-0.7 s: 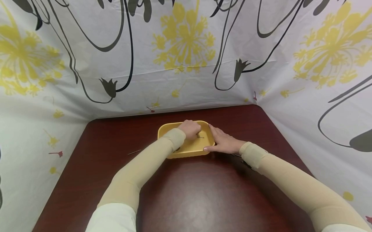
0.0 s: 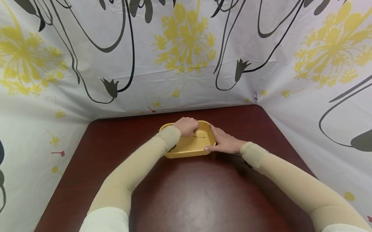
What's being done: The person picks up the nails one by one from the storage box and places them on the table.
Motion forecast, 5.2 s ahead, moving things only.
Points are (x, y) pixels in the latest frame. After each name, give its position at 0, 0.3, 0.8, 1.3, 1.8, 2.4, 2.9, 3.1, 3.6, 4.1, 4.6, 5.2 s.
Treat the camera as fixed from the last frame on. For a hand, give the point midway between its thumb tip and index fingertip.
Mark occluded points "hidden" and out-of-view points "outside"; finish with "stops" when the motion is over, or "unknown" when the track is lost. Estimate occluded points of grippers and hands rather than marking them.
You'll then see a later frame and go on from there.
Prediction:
thin metal nail: (195, 133) (193, 134) (189, 135) hidden hidden hidden hidden hidden hidden hidden hidden (143, 162)
left hand: (197, 133) (193, 133) (188, 136) (180, 136) (166, 139) (154, 156) (152, 162) (151, 162) (151, 163) (150, 163) (150, 162) (161, 143)

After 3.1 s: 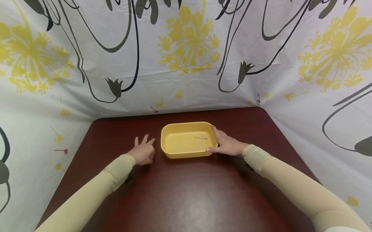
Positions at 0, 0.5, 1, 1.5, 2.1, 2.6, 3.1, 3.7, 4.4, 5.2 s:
left hand: (154, 162) (153, 162) (152, 163) (152, 162) (164, 143) (185, 133) (195, 136) (202, 147) (208, 146) (207, 141)

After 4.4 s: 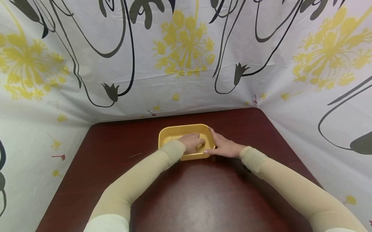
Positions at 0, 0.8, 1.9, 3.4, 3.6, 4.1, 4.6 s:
thin metal nail: (201, 142) (203, 143) (202, 149) (174, 146) (166, 148) (152, 156) (148, 165)
left hand: (206, 148) (205, 143) (204, 149) (174, 148) (167, 150) (153, 158) (149, 167)

